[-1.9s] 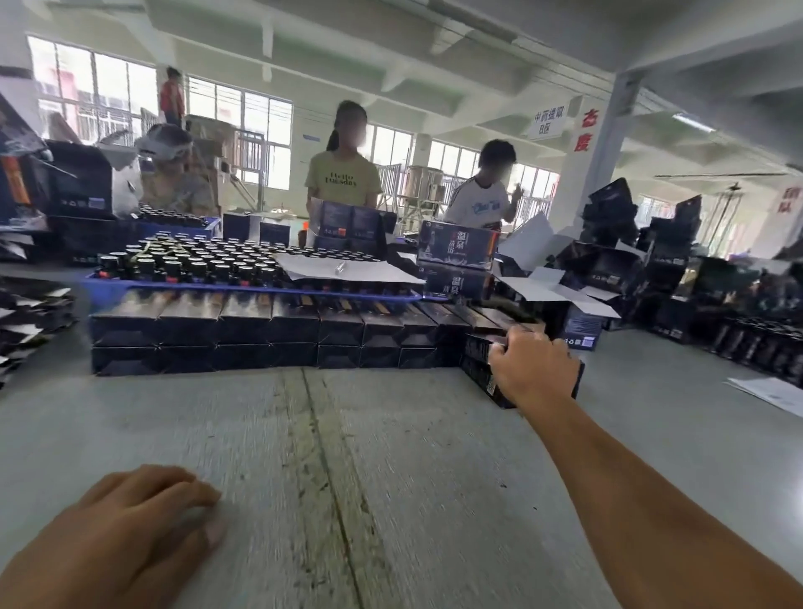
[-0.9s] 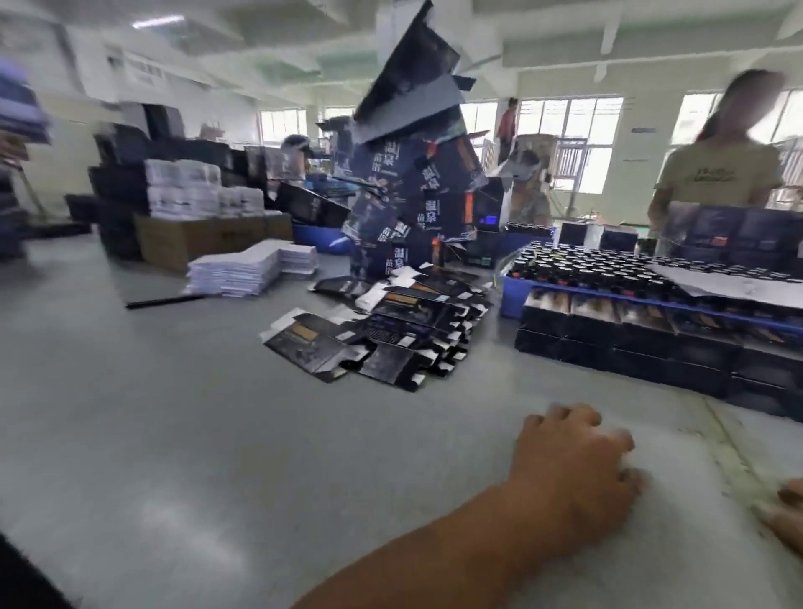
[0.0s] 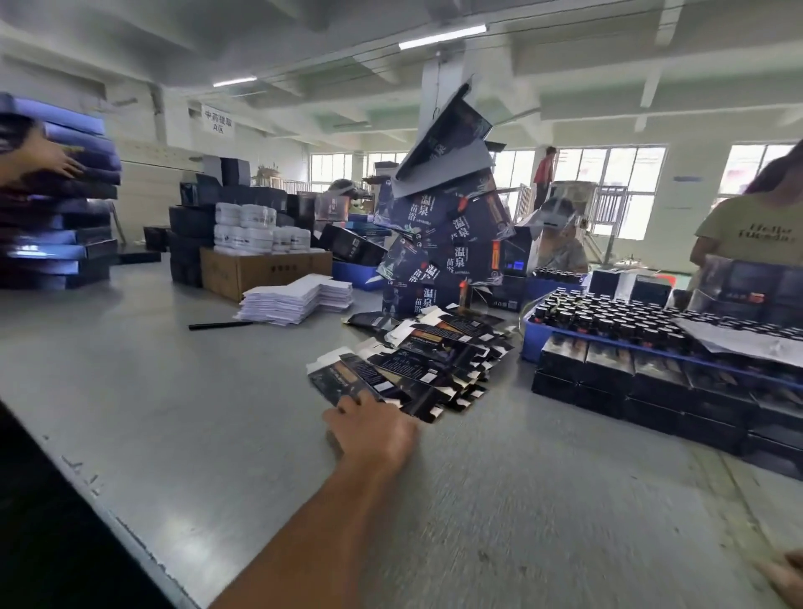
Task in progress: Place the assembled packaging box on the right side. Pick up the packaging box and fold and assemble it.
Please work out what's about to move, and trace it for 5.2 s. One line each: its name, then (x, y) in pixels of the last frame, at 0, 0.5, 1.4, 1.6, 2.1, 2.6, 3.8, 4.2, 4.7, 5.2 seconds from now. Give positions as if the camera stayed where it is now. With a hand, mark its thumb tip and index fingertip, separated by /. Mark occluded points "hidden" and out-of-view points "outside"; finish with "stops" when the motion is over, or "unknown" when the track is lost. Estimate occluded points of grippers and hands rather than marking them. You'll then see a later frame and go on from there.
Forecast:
black printed packaging box: hidden hidden (524, 469) (522, 465) (635, 499) (651, 527) (672, 500) (683, 493) (684, 485) (680, 482)

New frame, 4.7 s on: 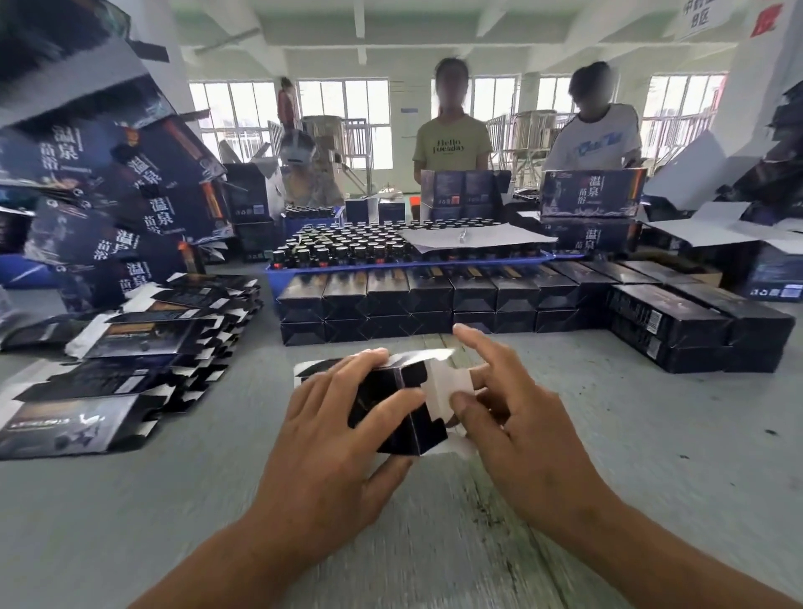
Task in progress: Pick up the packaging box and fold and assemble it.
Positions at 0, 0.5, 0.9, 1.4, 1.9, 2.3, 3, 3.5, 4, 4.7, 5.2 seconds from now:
black printed packaging box: (383, 402) (380, 400) (370, 394) (382, 398) (391, 404) (399, 409) (390, 404) (404, 383) (425, 420) (422, 435) (423, 437)
left hand: (410, 459)/(412, 385) (407, 447)/(403, 386) (393, 440)/(400, 382) (406, 448)/(415, 385) (418, 446)/(388, 349) (429, 449)/(403, 358) (426, 440)/(408, 356) (370, 382)/(340, 326) (418, 422)/(380, 332) (385, 388)/(400, 359) (385, 390)/(387, 355)
right hand: (455, 391)/(452, 320) (458, 395)/(427, 365) (435, 437)/(412, 365) (432, 415)/(450, 364) (437, 404)/(435, 385) (436, 406)/(434, 399) (406, 437)/(433, 341) (427, 470)/(430, 417) (451, 394)/(458, 324) (467, 381)/(452, 343) (478, 360)/(462, 336)

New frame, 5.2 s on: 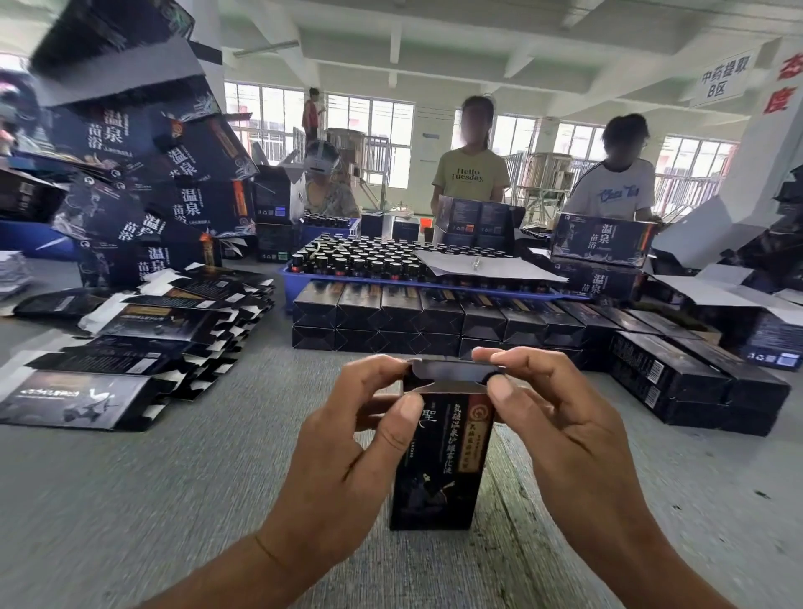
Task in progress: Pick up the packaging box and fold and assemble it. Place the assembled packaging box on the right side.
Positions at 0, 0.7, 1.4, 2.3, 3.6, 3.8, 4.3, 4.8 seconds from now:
black printed packaging box: (440, 452) (446, 450) (421, 406) (610, 374) (615, 388) stops
black printed packaging box: (73, 399) (73, 399) hidden hidden hidden hidden (335, 443) (332, 443)
left hand: (411, 402)/(416, 369) (414, 396)/(437, 361) (391, 402)/(372, 342) (450, 467)/(458, 466) unknown
right hand: (501, 386)/(490, 361) (487, 394)/(480, 385) (404, 487)/(424, 414) (620, 400)/(619, 384) unknown

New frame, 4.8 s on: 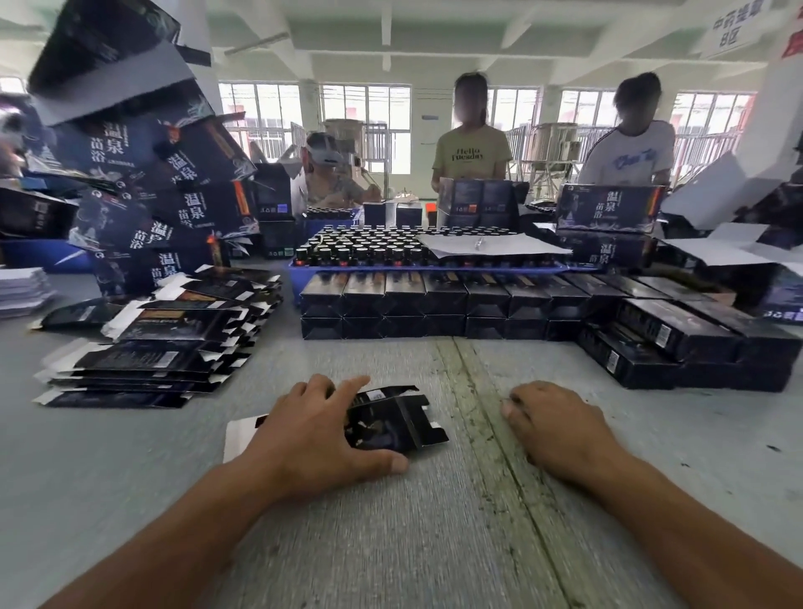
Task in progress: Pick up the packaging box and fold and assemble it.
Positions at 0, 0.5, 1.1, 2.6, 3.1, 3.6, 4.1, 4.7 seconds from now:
black printed packaging box: (345, 424) (388, 399) (402, 402) (387, 388) (396, 389) (403, 391) stops
left hand: (405, 463)/(369, 368) (424, 442)/(383, 355) (427, 450)/(439, 367) (398, 445)/(419, 377) (405, 442)/(430, 383) (415, 439)/(414, 344) (425, 445)/(418, 350) (423, 446)/(436, 357)
right hand: (506, 397)/(507, 397) (467, 391)/(473, 385) (462, 391)/(446, 367) (444, 426)/(430, 358) (445, 407)/(441, 357) (449, 391)/(443, 354) (449, 398)/(444, 382) (423, 415)/(448, 340)

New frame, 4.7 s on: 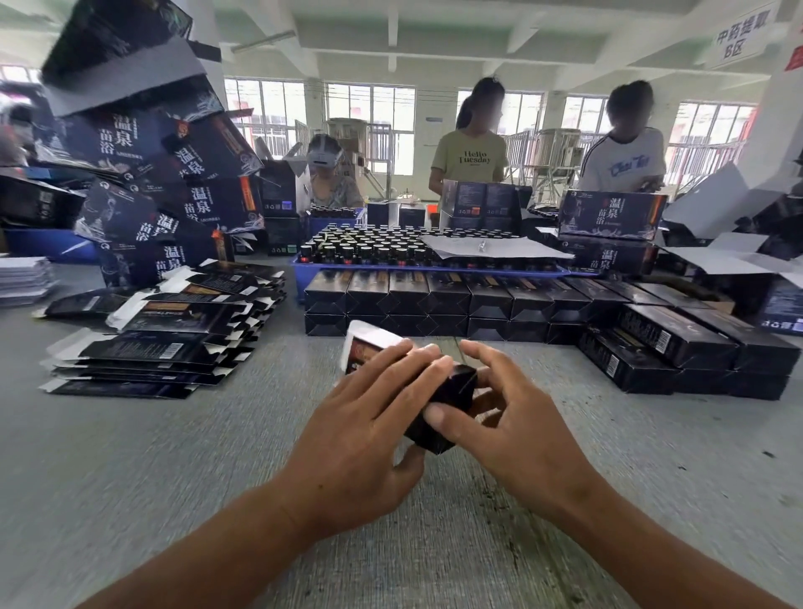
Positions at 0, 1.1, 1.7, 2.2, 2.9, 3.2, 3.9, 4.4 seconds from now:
black printed packaging box: (414, 389) (432, 403) (434, 418) (435, 418) (438, 416) (439, 415) (406, 378) (624, 325)
left hand: (426, 442)/(441, 354) (425, 393)/(387, 312) (400, 357)/(421, 343) (407, 361)/(419, 341) (407, 358)/(420, 318) (414, 368)/(426, 342) (390, 380)/(361, 324) (422, 420)/(425, 383)
right hand: (428, 410)/(453, 339) (462, 378)/(475, 318) (481, 362)/(456, 340) (487, 361)/(476, 313) (488, 355)/(467, 333) (483, 359)/(465, 337) (422, 444)/(441, 381) (611, 337)/(631, 326)

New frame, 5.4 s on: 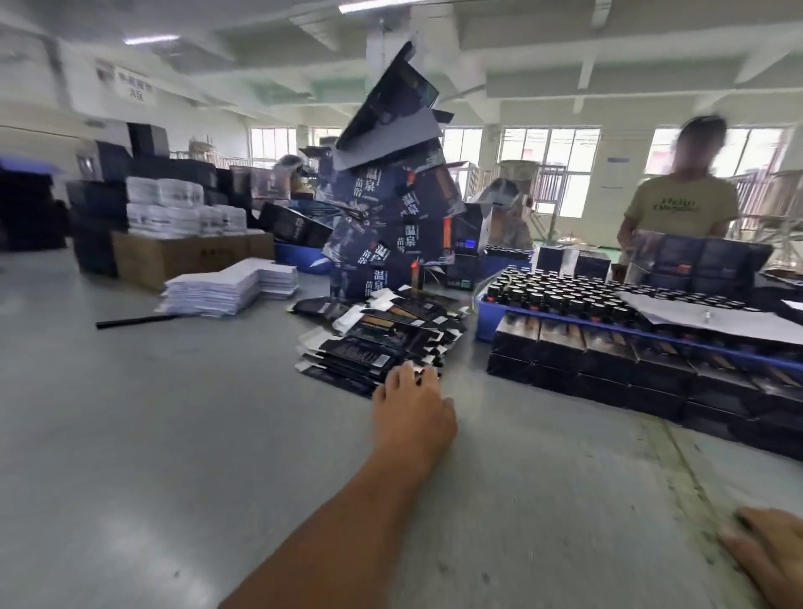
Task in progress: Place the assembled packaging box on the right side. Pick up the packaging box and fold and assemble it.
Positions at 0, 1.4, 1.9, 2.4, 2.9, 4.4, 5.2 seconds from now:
black printed packaging box: hidden (420, 305) hidden hidden hidden (636, 488) (674, 532)

